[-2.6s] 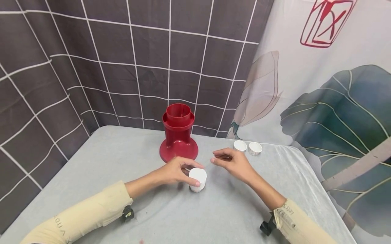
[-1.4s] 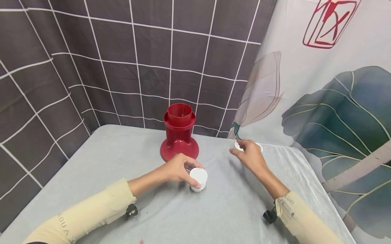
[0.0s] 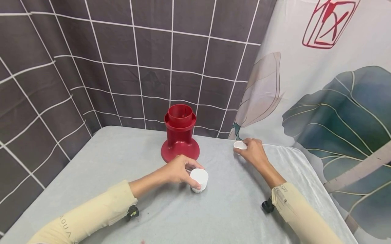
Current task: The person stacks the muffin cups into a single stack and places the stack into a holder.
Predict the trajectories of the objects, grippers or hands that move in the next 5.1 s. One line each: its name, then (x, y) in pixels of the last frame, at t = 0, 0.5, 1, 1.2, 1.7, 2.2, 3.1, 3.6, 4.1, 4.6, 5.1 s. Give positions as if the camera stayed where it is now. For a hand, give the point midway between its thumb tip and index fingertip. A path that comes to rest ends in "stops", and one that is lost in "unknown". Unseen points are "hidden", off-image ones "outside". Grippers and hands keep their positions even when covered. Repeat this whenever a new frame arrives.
white paper muffin cup: (239, 146) (237, 145) (234, 147) (231, 148) (225, 150) (219, 154) (204, 167) (199, 174) stops
right hand: (242, 146) (239, 145) (235, 146) (233, 147) (226, 149) (220, 154) (204, 168) (201, 175) stops

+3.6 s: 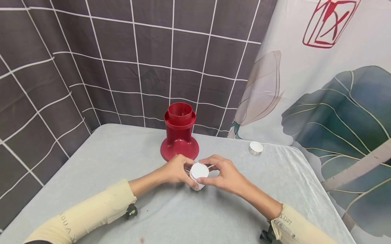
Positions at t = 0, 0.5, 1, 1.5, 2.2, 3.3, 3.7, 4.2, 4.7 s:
white paper muffin cup: (256, 148) (256, 148) (256, 148) (256, 148) (256, 148) (256, 148) (255, 145) (253, 146) (244, 145)
right hand: (200, 173) (200, 174) (200, 175) (200, 175) (202, 175) (258, 139) (258, 144) (256, 146) (246, 143)

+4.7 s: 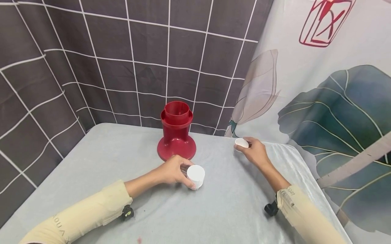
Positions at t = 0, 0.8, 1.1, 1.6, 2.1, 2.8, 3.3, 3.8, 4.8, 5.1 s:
white paper muffin cup: (241, 144) (224, 145) (219, 148) (212, 151) (205, 157) (197, 165) (196, 171) stops
right hand: (243, 142) (225, 144) (220, 147) (213, 150) (205, 157) (196, 166) (196, 173) stops

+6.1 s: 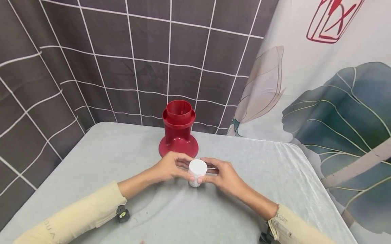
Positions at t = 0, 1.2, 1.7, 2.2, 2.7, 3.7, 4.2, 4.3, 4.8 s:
stack of white paper muffin cups: (197, 173) (195, 148) (193, 139) (189, 125) (185, 109) (180, 97) (179, 104) stops
left hand: (198, 170) (194, 146) (193, 135) (188, 122) (184, 104) (180, 89) (179, 99) (179, 101) (180, 105)
right hand: (202, 171) (199, 146) (197, 136) (194, 121) (190, 103) (185, 89) (184, 100) (184, 101) (185, 106)

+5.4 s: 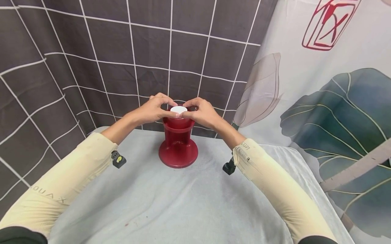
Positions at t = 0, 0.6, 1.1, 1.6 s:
left hand: (180, 112) (177, 106) (164, 113) (156, 130)
right hand: (184, 111) (190, 109) (212, 118) (237, 130)

